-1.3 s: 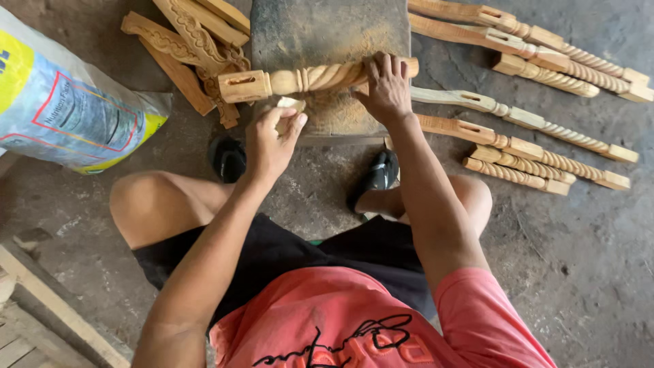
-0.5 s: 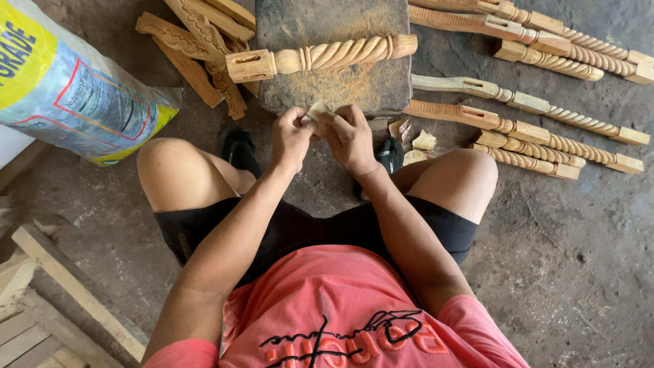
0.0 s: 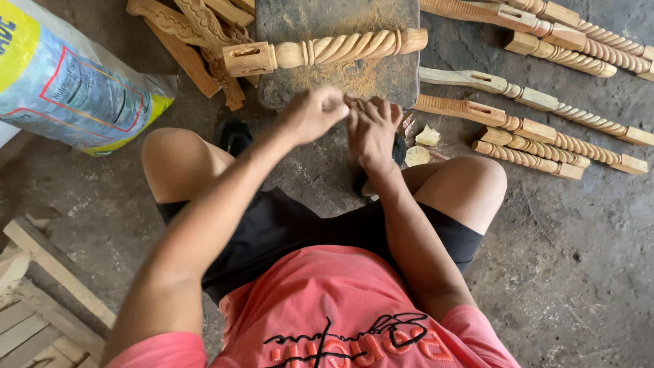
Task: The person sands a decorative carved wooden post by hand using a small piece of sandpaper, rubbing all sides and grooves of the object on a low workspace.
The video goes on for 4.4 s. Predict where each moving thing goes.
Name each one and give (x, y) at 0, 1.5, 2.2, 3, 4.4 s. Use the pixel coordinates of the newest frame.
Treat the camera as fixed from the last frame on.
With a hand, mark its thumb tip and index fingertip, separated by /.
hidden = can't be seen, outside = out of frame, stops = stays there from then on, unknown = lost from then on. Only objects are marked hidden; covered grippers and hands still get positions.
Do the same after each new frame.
short spiral-carved wooden post: (325, 50) (351, 53) (350, 55) (353, 38) (343, 35)
small piece of sandpaper: (353, 103) (407, 31) (375, 58) hidden hidden
left hand: (345, 110)/(341, 103) (326, 80)/(317, 75) (333, 87)/(323, 66) (339, 73)/(322, 61) (330, 69)/(320, 69)
right hand: (346, 109)/(351, 90) (403, 31)/(400, 35) (380, 21)/(385, 15) (373, 44)/(371, 40) (348, 16)/(358, 6)

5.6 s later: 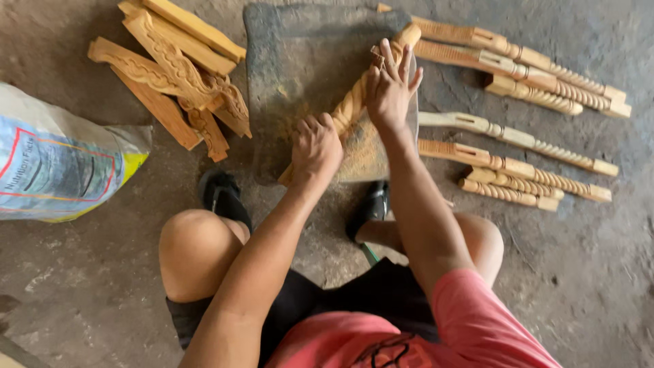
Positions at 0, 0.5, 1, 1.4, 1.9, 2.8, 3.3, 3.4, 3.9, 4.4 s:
short spiral-carved wooden post: (352, 104) (346, 107) (346, 115) (348, 109) (353, 102) (338, 119) (335, 120) (335, 121) (337, 119) (341, 118)
small piece of sandpaper: (376, 56) (361, 102) hidden hidden hidden (407, 141) (390, 146) (384, 147) hidden hidden
left hand: (328, 130)/(319, 124) (330, 137)/(317, 129) (336, 142)/(317, 132) (325, 131)/(321, 127) (333, 127)/(326, 123) (332, 154)/(311, 126) (332, 144)/(312, 132) (332, 142)/(315, 128) (314, 141)/(308, 124) (323, 143)/(314, 122)
right hand: (373, 75)/(371, 59) (363, 99)/(362, 76) (363, 98)/(357, 85) (354, 93)/(352, 83) (342, 87)/(343, 83) (395, 155)/(405, 131) (384, 152)/(384, 145) (377, 153)/(378, 144) (354, 112)/(355, 96) (361, 101)/(364, 83)

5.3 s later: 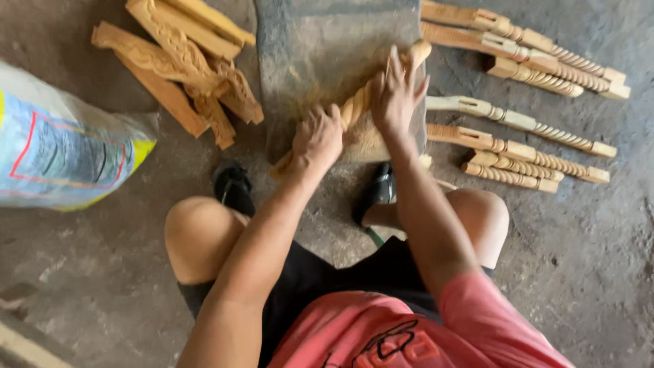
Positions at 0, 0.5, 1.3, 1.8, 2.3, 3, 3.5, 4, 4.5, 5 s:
left hand: (334, 124)/(327, 117) (344, 138)/(327, 122) (347, 137)/(327, 124) (331, 129)/(326, 118) (345, 137)/(328, 127) (350, 140)/(331, 129) (348, 133)/(330, 122) (345, 138)/(328, 127) (335, 130)/(328, 122) (332, 129)/(325, 123)
right hand: (380, 84)/(378, 72) (377, 99)/(380, 77) (387, 81)/(388, 67) (389, 90)/(389, 66) (388, 78)/(389, 68) (389, 86)/(384, 88) (374, 95)/(374, 81) (392, 64)/(393, 56) (383, 86)/(386, 66) (387, 92)/(386, 72)

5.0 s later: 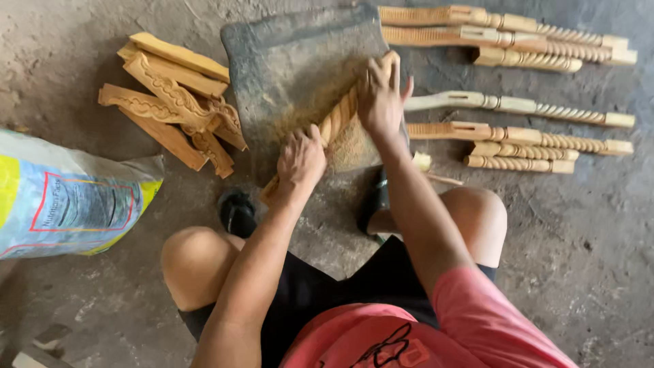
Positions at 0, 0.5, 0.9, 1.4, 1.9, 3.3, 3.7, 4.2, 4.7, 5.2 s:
short spiral-carved wooden post: (331, 127) (333, 126) (330, 130) (331, 125) (332, 122) (334, 132) (332, 133) (335, 124) (329, 128) (318, 134)
small piece of sandpaper: hidden hidden hidden (368, 67) (362, 62) hidden hidden (362, 69) (365, 112) (450, 133)
left hand: (316, 139)/(309, 133) (332, 143)/(309, 135) (329, 152)/(311, 134) (315, 137)/(310, 133) (329, 140)/(310, 130) (319, 141)/(311, 131) (324, 142)/(308, 122) (333, 140)/(313, 133) (319, 136)/(310, 129) (304, 144)/(297, 137)
right hand: (365, 95)/(363, 75) (363, 87)/(364, 100) (351, 100)/(353, 77) (370, 73)/(367, 68) (364, 66)/(361, 82) (347, 119)/(349, 105) (350, 121)/(348, 102) (363, 78)/(360, 70) (365, 124)/(362, 113) (447, 135)/(436, 127)

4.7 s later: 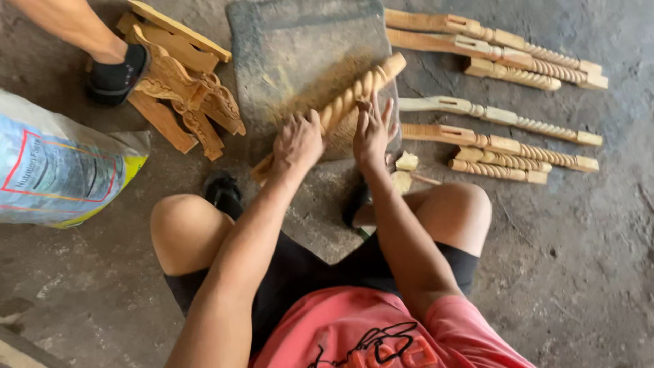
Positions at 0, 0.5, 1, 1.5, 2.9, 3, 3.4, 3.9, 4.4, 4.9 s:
short spiral-carved wooden post: (329, 117) (319, 123) (320, 132) (320, 130) (318, 128) (318, 124) (322, 126) (323, 137) stops
small piece of sandpaper: (364, 103) (444, 122) (418, 121) hidden hidden hidden hidden hidden (401, 107) hidden
left hand: (319, 124)/(311, 117) (304, 131)/(298, 123) (324, 154)/(301, 137) (316, 145)/(304, 131) (313, 138)/(300, 124) (306, 131)/(301, 126) (304, 130)/(304, 126) (316, 146)/(307, 134) (333, 139)/(313, 123) (324, 132)/(320, 119)
right hand: (364, 114)/(360, 105) (441, 124)/(430, 117) (419, 129)/(409, 123) (358, 107)/(358, 93) (361, 105)/(358, 84) (363, 91)/(359, 78) (364, 93)/(361, 102) (360, 108)/(360, 90) (399, 121)/(396, 109) (373, 113)/(368, 94)

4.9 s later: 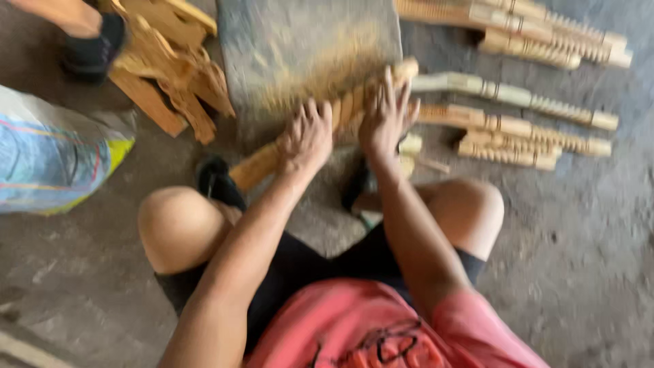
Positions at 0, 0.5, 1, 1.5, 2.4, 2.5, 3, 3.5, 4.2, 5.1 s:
short spiral-carved wooden post: (325, 122) (329, 118) (326, 121) (320, 119) (306, 123) (306, 123) (306, 123) (295, 118) (296, 109) (294, 95)
small piece of sandpaper: hidden hidden hidden hidden (336, 149) (332, 141) (341, 147) (324, 88) hidden (325, 96)
left hand: (324, 119)/(320, 104) (321, 112)/(319, 108) (328, 117)/(323, 103) (323, 113)/(317, 106) (336, 156)/(328, 153) (331, 153)/(325, 149) (322, 161)/(329, 126) (337, 103)/(332, 94) (352, 91)/(343, 99) (334, 97)/(332, 88)
right hand: (378, 99)/(374, 76) (383, 89)/(376, 87) (381, 65)/(377, 68) (372, 85)/(367, 75) (358, 146)/(357, 145) (349, 140)/(355, 144) (343, 149)/(344, 138) (346, 116)/(371, 70) (343, 114)/(364, 80) (348, 107)/(370, 79)

